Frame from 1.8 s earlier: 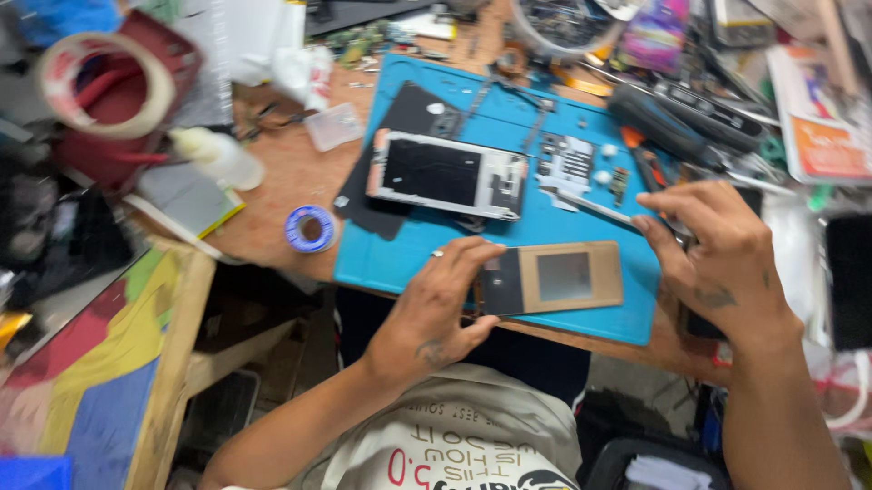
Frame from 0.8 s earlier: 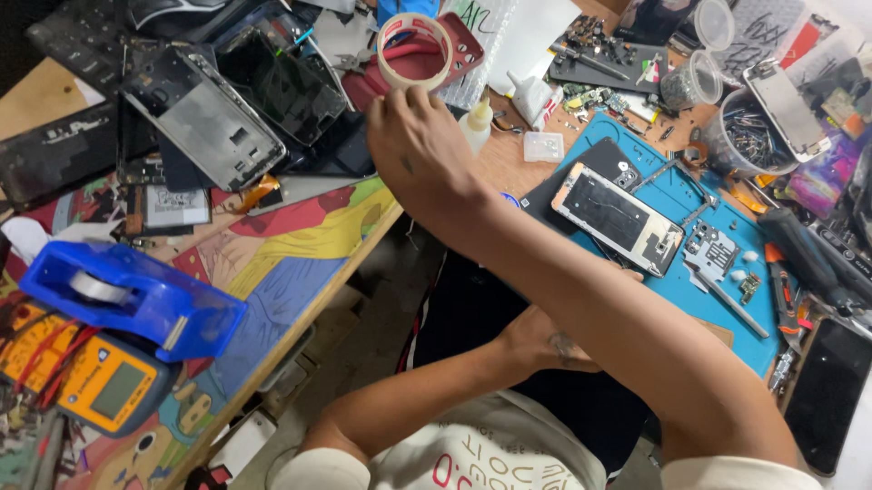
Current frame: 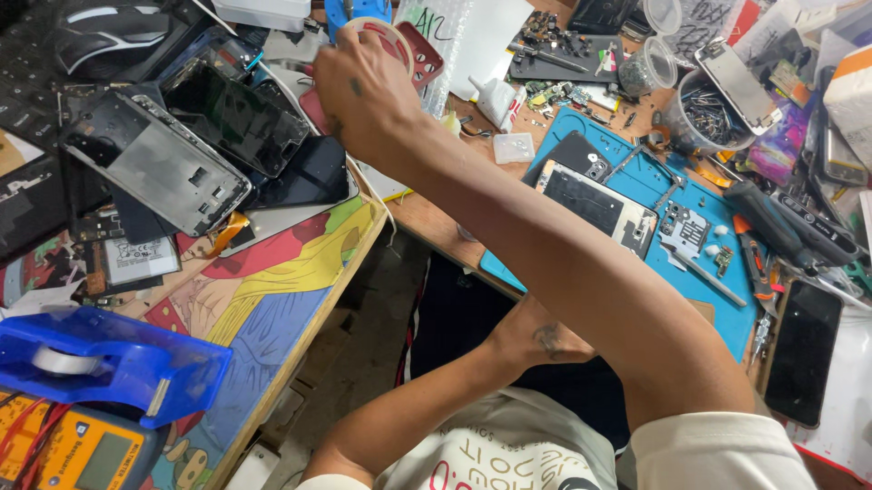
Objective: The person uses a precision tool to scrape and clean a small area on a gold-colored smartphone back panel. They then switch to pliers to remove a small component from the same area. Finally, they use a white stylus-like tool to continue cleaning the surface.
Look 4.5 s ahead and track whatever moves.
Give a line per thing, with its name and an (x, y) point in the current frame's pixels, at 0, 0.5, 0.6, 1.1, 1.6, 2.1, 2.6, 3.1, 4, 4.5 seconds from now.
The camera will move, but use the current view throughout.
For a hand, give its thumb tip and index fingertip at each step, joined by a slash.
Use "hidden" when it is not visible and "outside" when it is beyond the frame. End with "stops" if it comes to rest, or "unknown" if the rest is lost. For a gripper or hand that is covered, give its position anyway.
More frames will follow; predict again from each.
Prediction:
red-handled cutting pliers: (319, 73) (255, 48) (227, 37) (753, 232) (773, 310) (694, 325) (660, 308) (654, 309) stops
gold and black phone panel: (703, 312) (681, 311) (677, 311) (660, 310) (660, 310) (660, 310) (651, 308) (648, 313) stops
left hand: (599, 341)/(588, 326) (616, 341)/(611, 304) (625, 343)/(618, 308) (678, 329)/(679, 281) (764, 378)/(751, 356) (648, 359)/(627, 304) (615, 339)/(629, 249) (615, 340)/(626, 252) stops
right hand: (342, 119)/(333, 86) (280, 20)/(293, 32) (337, 69)/(364, 93) (795, 292)/(768, 272) (770, 345)/(751, 276) (701, 355)/(705, 300) (675, 338)/(663, 290) (668, 334)/(657, 292) (676, 325)/(660, 293) (673, 322)/(660, 294)

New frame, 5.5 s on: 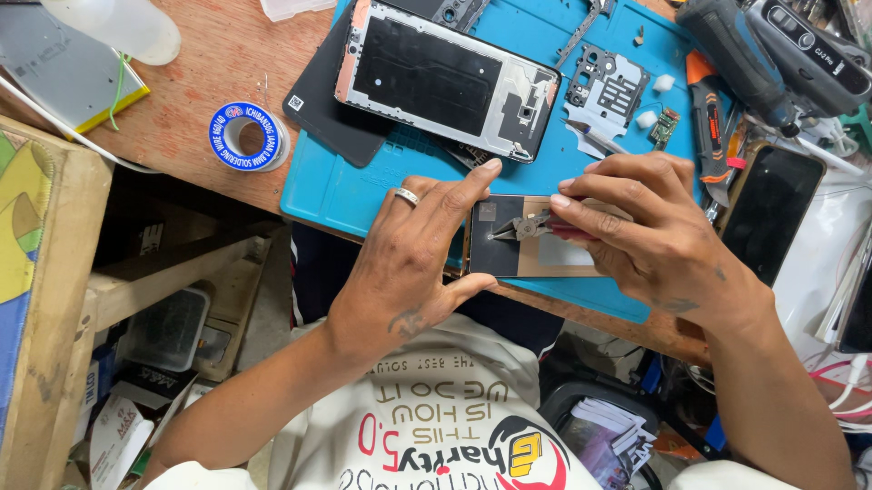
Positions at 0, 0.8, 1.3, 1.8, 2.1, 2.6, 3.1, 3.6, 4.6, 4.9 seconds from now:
red-handled cutting pliers: (542, 225) (545, 226) (549, 234) (549, 239) (548, 242) (549, 248) (546, 258) (548, 268) (542, 254) (542, 248)
right hand: (578, 238)/(555, 203) (584, 242)/(554, 203) (581, 259)/(558, 212) (570, 261)/(554, 221) (566, 262)/(555, 222) (560, 273)/(559, 226) (550, 290)/(555, 239) (542, 298)/(561, 249) (546, 283)/(551, 239) (551, 275)/(550, 230)

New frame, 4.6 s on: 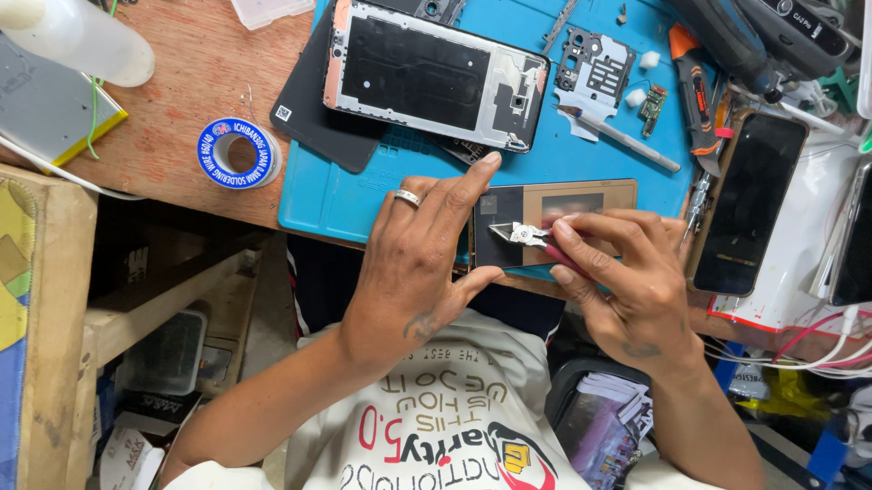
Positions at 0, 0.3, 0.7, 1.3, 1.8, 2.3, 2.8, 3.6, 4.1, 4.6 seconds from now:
right hand: (553, 271)/(556, 228) (558, 263)/(554, 219) (562, 258)/(554, 213) (546, 262)/(561, 227) (543, 263)/(555, 228) (545, 261)/(554, 226) (550, 256)/(555, 220) (552, 252)/(557, 218) (544, 258)/(560, 220) (533, 257)/(551, 218)

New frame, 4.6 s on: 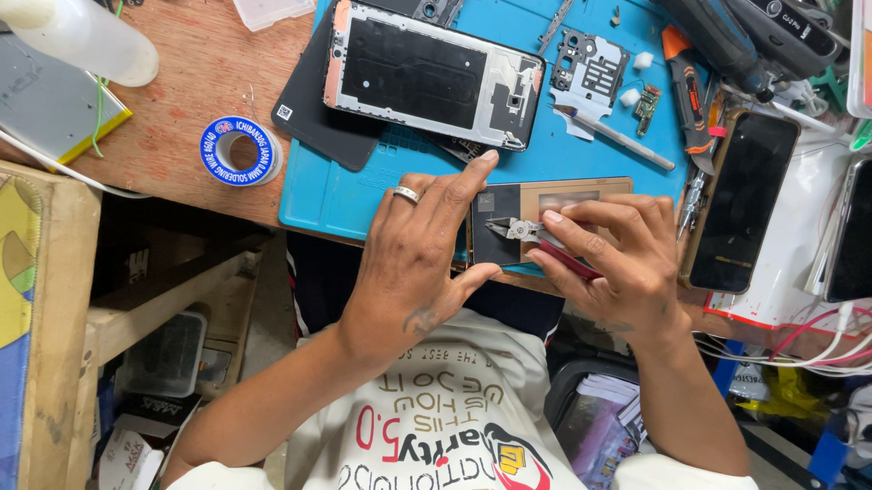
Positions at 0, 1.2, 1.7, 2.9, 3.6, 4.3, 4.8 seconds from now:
red-handled cutting pliers: (544, 238) (541, 233) (541, 233) (600, 224) (611, 234) stops
left hand: (493, 277)/(489, 150) (495, 278)/(487, 151) (495, 278)/(487, 151) (505, 253)/(485, 140) (500, 225)/(496, 148) (505, 263)/(512, 190) (503, 279)/(495, 226)
right hand: (531, 255)/(548, 216) (530, 242)/(548, 217) (530, 244)/(550, 217) (575, 233)/(620, 198) (587, 249)/(634, 214) stops

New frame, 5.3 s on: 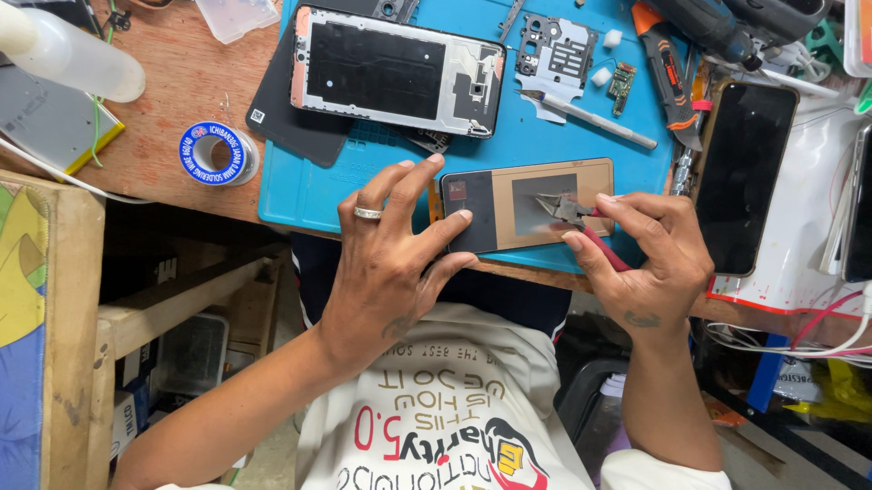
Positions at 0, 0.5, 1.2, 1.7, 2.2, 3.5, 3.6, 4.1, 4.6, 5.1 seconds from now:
left hand: (474, 267)/(463, 221) (463, 243)/(462, 186) (465, 222)/(455, 171) (467, 214)/(454, 180) (478, 270)/(457, 214) (470, 218)/(465, 185) (467, 210)/(466, 184) (462, 226)/(460, 215) (461, 223)/(460, 212) (460, 216)/(457, 201)

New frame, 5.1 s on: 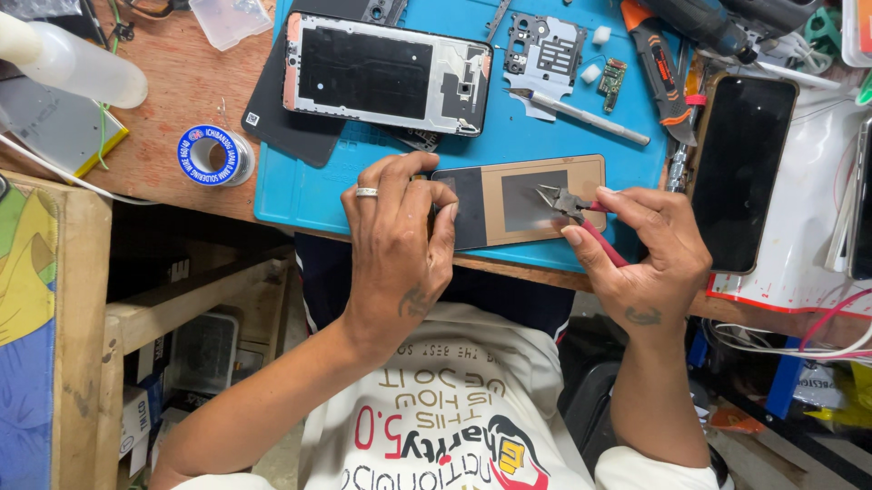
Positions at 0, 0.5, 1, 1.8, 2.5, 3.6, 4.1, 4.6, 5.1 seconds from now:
red-handled cutting pliers: (583, 214) (579, 213) (577, 212) (576, 212) (577, 214) (577, 214) (600, 208) (673, 204) (649, 197)
left hand: (451, 212)/(447, 198) (454, 215)/(447, 208) (456, 212)/(449, 203) (447, 206)/(451, 202) (463, 212)/(445, 214) (455, 209)/(445, 207) (357, 177)/(347, 177) (454, 266)/(409, 149) (446, 258)/(436, 148)
right hand: (564, 229)/(605, 192) (563, 230)/(603, 192) (562, 229)/(601, 192) (559, 229)/(598, 189) (561, 232)/(601, 192) (561, 231)/(600, 193) (582, 224)/(621, 187) (647, 218)/(695, 193) (629, 209)/(670, 178)

